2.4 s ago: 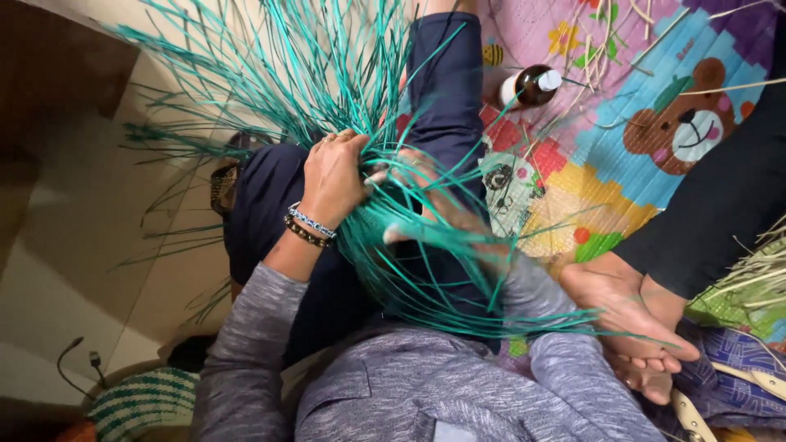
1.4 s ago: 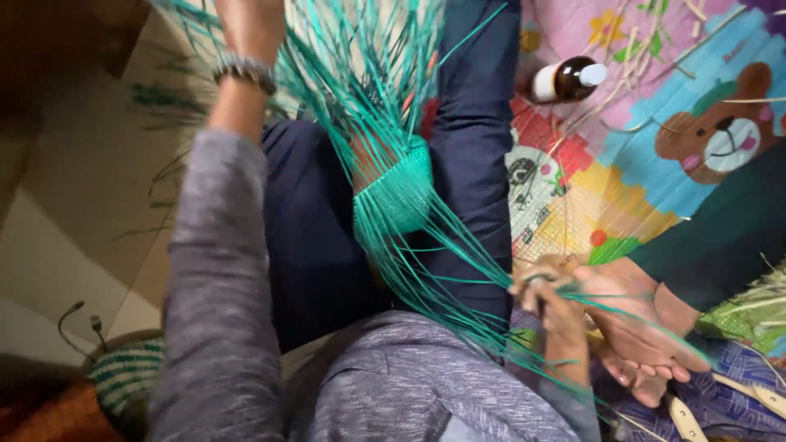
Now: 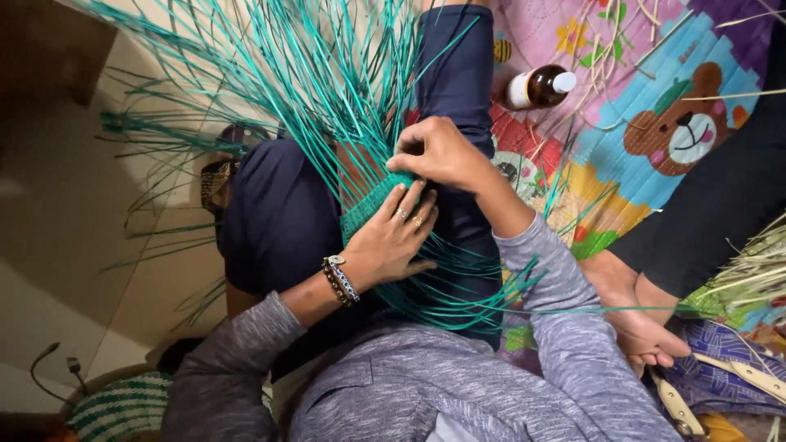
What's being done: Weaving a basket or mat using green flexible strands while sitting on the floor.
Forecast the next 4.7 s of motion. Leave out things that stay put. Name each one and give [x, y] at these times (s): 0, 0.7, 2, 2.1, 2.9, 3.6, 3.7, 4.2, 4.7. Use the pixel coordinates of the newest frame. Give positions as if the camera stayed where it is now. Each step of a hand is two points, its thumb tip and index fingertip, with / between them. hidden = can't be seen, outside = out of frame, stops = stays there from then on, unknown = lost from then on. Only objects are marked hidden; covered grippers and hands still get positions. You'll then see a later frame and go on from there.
partly woven green basket with long loose strands: [381, 196] [386, 197] [380, 199] [380, 200] [374, 190] [370, 202] [368, 199] [389, 179] [394, 166]
left hand: [433, 266]/[436, 204] [390, 166]/[396, 165] [342, 213]/[341, 206] [342, 212]/[340, 208] [341, 208]/[345, 202] [342, 209]/[344, 202] [342, 209]/[344, 202] [344, 198]/[339, 192] [175, 174]/[167, 176]
right hand: [394, 166]/[399, 161] [405, 151]/[400, 151] [381, 208]/[387, 166] [383, 208]/[387, 167] [367, 213]/[352, 205] [341, 193]/[351, 197] [352, 209]/[355, 214] [341, 216]/[346, 202] [342, 191]/[357, 179]

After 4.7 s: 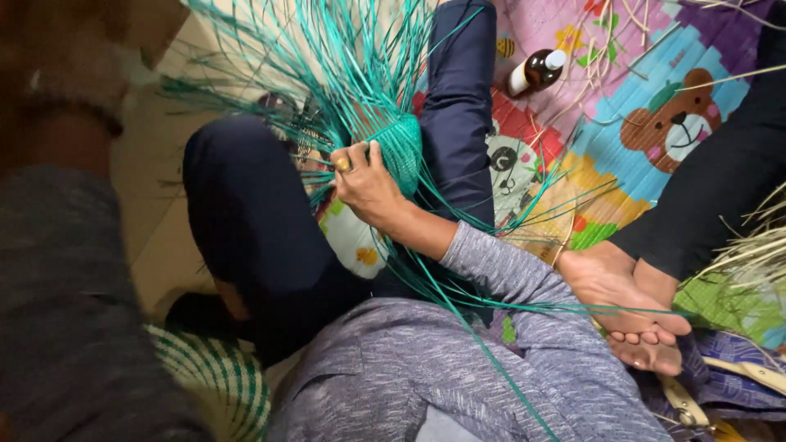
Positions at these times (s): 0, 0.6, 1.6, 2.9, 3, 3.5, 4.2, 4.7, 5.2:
partly woven green basket with long loose strands: [388, 147] [382, 154] [370, 154] [366, 172] [365, 170] [366, 173] [366, 160] [364, 171] [365, 175]
left hand: [175, 151]/[166, 154] [234, 247]/[228, 249] [343, 177]/[340, 167] [355, 158]/[327, 151] [352, 153]/[326, 152] [353, 149]/[316, 137] [363, 144]/[336, 144] [357, 107]/[350, 111] [502, 199]/[509, 168]
right hand: [337, 170]/[351, 158] [329, 194]/[343, 173] [352, 190]/[342, 169] [359, 149]/[355, 132] [367, 155]/[367, 131] [377, 146]/[372, 129] [505, 97]/[497, 84] [425, 150]/[411, 139] [373, 173]/[356, 122]

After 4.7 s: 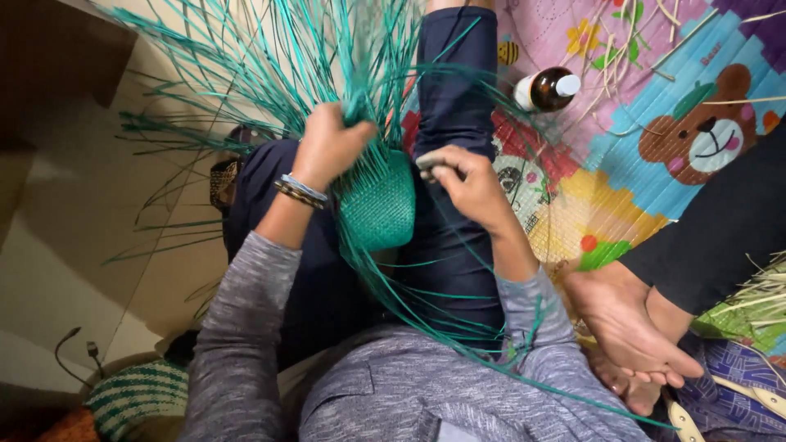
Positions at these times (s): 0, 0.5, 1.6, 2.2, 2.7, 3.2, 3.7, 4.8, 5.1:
left hand: [366, 130]/[360, 134] [520, 246]/[528, 211] [353, 200]/[355, 193] [357, 200]/[357, 188] [358, 200]/[359, 186] [359, 200]/[358, 187] [364, 203]/[363, 182] [367, 201]/[366, 172] [371, 192]/[368, 179]
right hand: [439, 174]/[423, 164] [386, 197]/[366, 143] [369, 225]/[363, 216] [376, 222]/[372, 210] [364, 200]/[361, 184] [362, 194]/[358, 176] [368, 193]/[366, 180] [379, 193]/[372, 176] [382, 196]/[380, 185]

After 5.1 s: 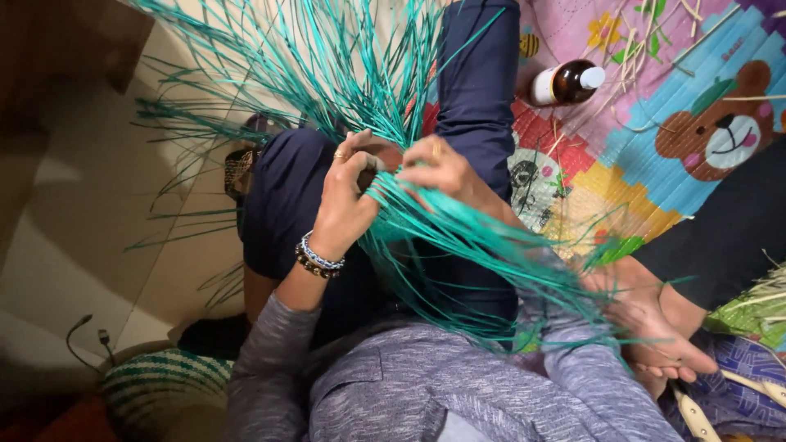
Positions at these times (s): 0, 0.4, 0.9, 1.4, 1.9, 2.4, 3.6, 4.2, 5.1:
left hand: [387, 184]/[384, 171] [396, 179]/[386, 157] [397, 174]/[388, 160] [397, 174]/[392, 161] [395, 180]/[392, 165] [395, 181]/[386, 158] [394, 179]/[383, 149] [394, 186]/[382, 159] [392, 170]/[394, 144]
right hand: [399, 189]/[397, 178] [392, 156]/[385, 145] [400, 176]/[400, 157] [424, 198]/[409, 176] [407, 163]/[398, 159] [407, 162]/[402, 158] [417, 167]/[412, 153] [417, 177]/[406, 152] [411, 171]/[414, 143]

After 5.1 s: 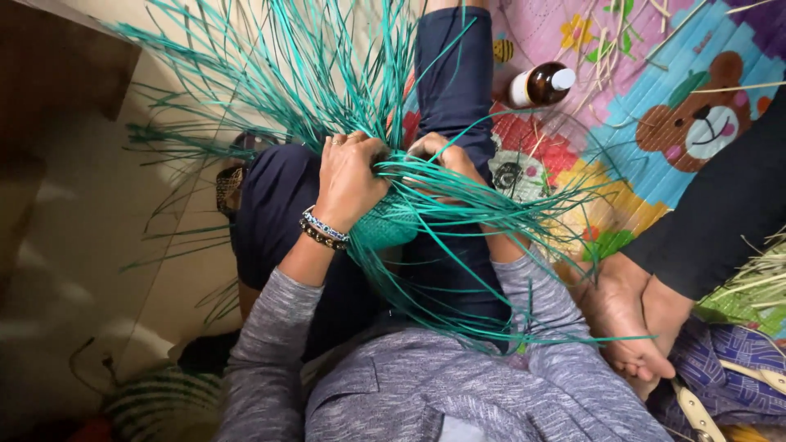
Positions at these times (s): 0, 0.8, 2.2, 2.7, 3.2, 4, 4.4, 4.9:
left hand: [386, 181]/[387, 156] [383, 184]/[388, 160] [276, 21]/[267, 10] [390, 128]/[384, 139] [394, 162]/[375, 169] [397, 158]/[383, 158] [383, 152]/[377, 147] [400, 169]/[379, 175]
right hand: [404, 182]/[405, 155] [418, 186]/[415, 155] [568, 300]/[561, 303] [544, 167]/[624, 157] [419, 197]/[429, 208] [421, 213]/[424, 212] [429, 212]/[425, 204] [323, 277]/[305, 267]

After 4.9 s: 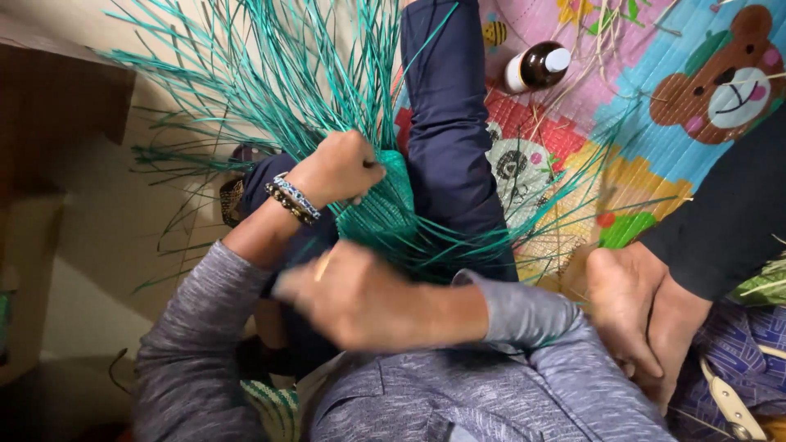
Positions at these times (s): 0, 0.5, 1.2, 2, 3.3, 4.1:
left hand: [383, 177]/[362, 184] [348, 188]/[346, 187] [331, 225]/[333, 222] [338, 221]/[342, 214] [341, 222]/[345, 215] [337, 221]/[340, 208]
right hand: [297, 298]/[279, 289] [377, 224]/[382, 162] [379, 219]/[373, 175] [381, 218]/[339, 213] [330, 198]/[336, 187] [339, 216]/[337, 204]

